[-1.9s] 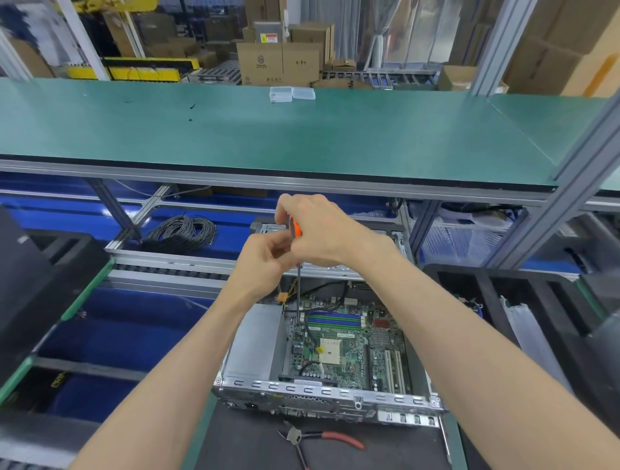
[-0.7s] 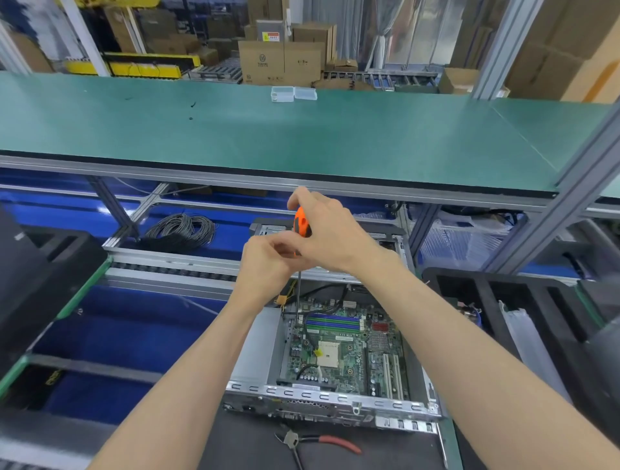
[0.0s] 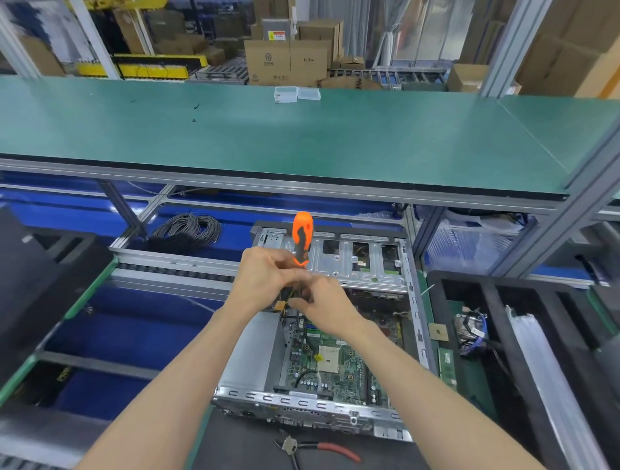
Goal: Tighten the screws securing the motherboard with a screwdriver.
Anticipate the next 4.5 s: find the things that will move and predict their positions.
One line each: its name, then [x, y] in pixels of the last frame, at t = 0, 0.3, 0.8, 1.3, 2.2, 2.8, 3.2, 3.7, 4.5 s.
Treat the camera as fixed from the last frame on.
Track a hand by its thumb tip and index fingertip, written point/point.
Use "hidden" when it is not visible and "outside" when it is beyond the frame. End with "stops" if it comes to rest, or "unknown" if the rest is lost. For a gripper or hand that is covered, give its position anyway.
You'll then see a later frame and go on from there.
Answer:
orange and gray screwdriver: [301, 258] [317, 234] [364, 233] [385, 230] [382, 247] [381, 253] stops
left hand: [308, 273]/[303, 270] [323, 253]/[319, 249] [335, 336]/[338, 312] [334, 319]/[346, 319] [352, 261]/[355, 262] [377, 269]/[381, 264] [331, 344]/[323, 349] [328, 354]/[322, 360] [391, 265]/[392, 264]
right hand: [291, 299]/[298, 295] [300, 292]/[311, 309] [343, 292]/[348, 311] [365, 286]/[373, 309] [367, 303]/[378, 321] [369, 307]/[374, 314] [372, 307]/[378, 316] [374, 309]/[381, 317] [369, 309]/[374, 312]

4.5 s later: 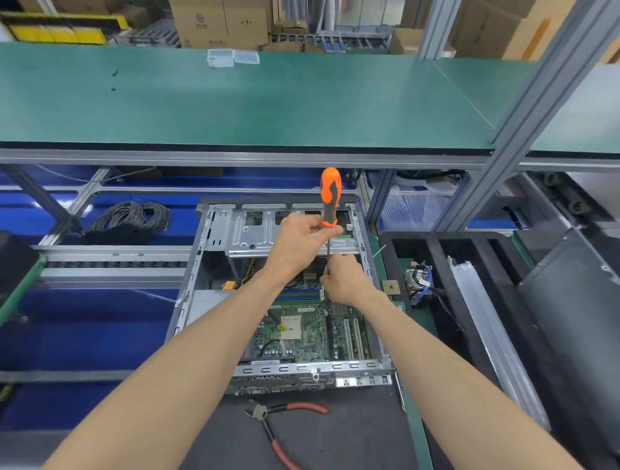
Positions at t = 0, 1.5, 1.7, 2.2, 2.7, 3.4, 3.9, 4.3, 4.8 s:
left hand: [340, 227]/[341, 225] [329, 238]/[328, 251] [333, 237]/[326, 249] [332, 240]/[326, 255] [341, 251]/[329, 264] [334, 253]/[326, 266] [334, 256]/[327, 266] stops
right hand: [325, 274]/[330, 276] [316, 194]/[326, 193] [311, 201]/[329, 200] [312, 211]/[333, 193] [335, 229]/[327, 203] [324, 224]/[330, 201] [331, 229]/[327, 203] [333, 227]/[329, 205] [321, 224]/[334, 211]

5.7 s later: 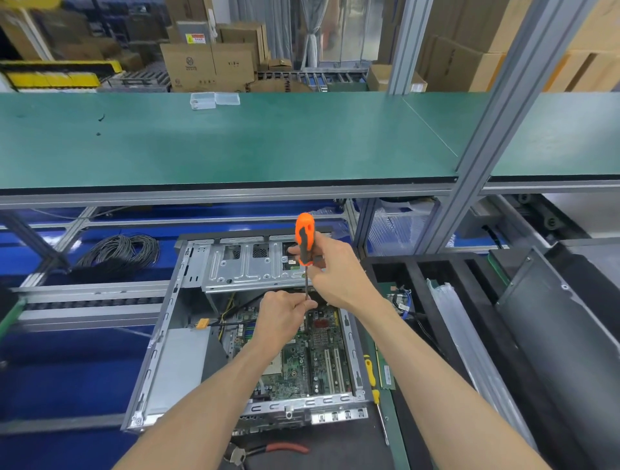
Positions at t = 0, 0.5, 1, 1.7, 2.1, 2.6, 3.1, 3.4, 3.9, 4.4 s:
orange and gray screwdriver: [306, 260] [311, 260] [306, 263] [308, 262] [304, 261] [320, 248] [327, 250] [332, 253] [333, 252] [324, 258]
left hand: [313, 299]/[299, 316] [316, 300]/[308, 311] [312, 305]/[304, 321] [313, 306]/[308, 318] [309, 306]/[309, 314] [292, 327]/[292, 316] [300, 330]/[304, 330] [295, 327]/[297, 327] [304, 321]/[299, 322] [276, 310]/[270, 318]
right hand: [307, 266]/[299, 248] [296, 258]/[312, 254] [307, 266]/[303, 254] [309, 264]/[304, 251] [297, 274]/[298, 262] [311, 285]/[313, 295] [318, 284]/[322, 297] [320, 287]/[325, 297] [322, 286]/[326, 298] [308, 287]/[313, 297]

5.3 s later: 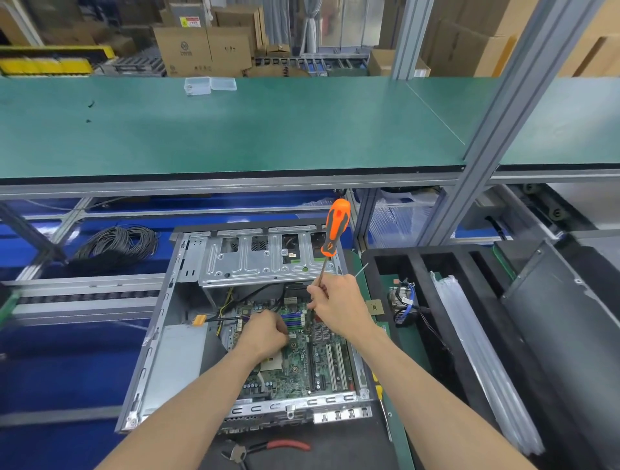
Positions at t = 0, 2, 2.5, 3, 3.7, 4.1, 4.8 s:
orange and gray screwdriver: [329, 248] hidden hidden [324, 244] [321, 241] [325, 235] [339, 254]
left hand: [284, 338]/[285, 338] [469, 338]/[458, 366] [489, 331]/[466, 358] [300, 265]/[298, 291] [302, 324]/[317, 332] [318, 319]/[317, 324] [318, 330]/[335, 320]

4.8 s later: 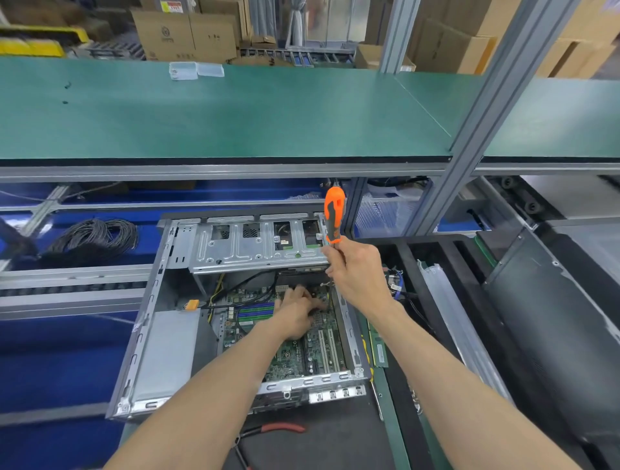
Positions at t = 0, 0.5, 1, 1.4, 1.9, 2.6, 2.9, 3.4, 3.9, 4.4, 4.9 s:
left hand: [310, 316]/[327, 306] [308, 316]/[326, 306] [306, 267]/[310, 278] [333, 201]/[355, 189] [352, 202]/[357, 195] [337, 205]/[356, 186] [353, 206]/[360, 183] [351, 202]/[358, 181] [354, 200]/[362, 175] stops
right hand: [329, 243]/[333, 254] [330, 243]/[334, 255] [327, 246]/[329, 256] [331, 248]/[336, 262] [332, 233]/[329, 229] [333, 234]/[328, 227] [328, 234]/[329, 223] [326, 234]/[331, 221] [320, 234]/[332, 221] [318, 238]/[324, 230] [320, 236]/[331, 225]

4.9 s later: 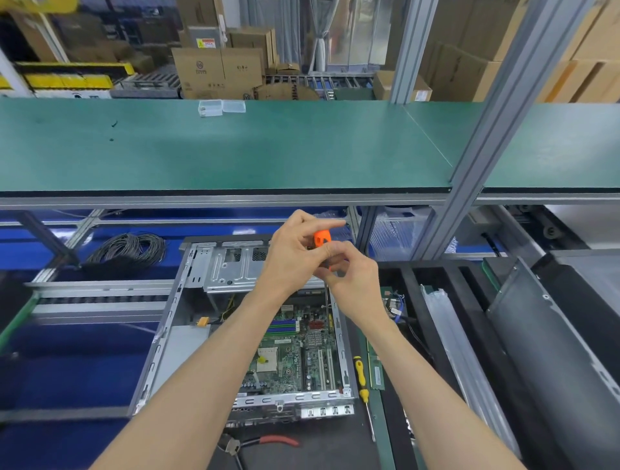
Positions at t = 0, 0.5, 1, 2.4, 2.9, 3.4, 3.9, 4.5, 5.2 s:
orange and gray screwdriver: [325, 268] [322, 267] [324, 268] [318, 265] [317, 264] [316, 259] [324, 254] [324, 254] [318, 260]
left hand: [339, 237]/[345, 215] [342, 244]/[342, 217] [331, 239]/[340, 216] [329, 237]/[334, 210] [332, 245]/[324, 209] [296, 321]/[304, 316] [318, 327]/[321, 328] [323, 324]/[323, 326] [426, 318]/[431, 314]
right hand: [314, 266]/[324, 256] [313, 284]/[322, 287] [325, 284]/[318, 280] [317, 286]/[320, 291] [318, 285]/[320, 292] [318, 281]/[320, 288] [327, 277]/[327, 284] [326, 279]/[327, 284] [355, 323]/[349, 316]

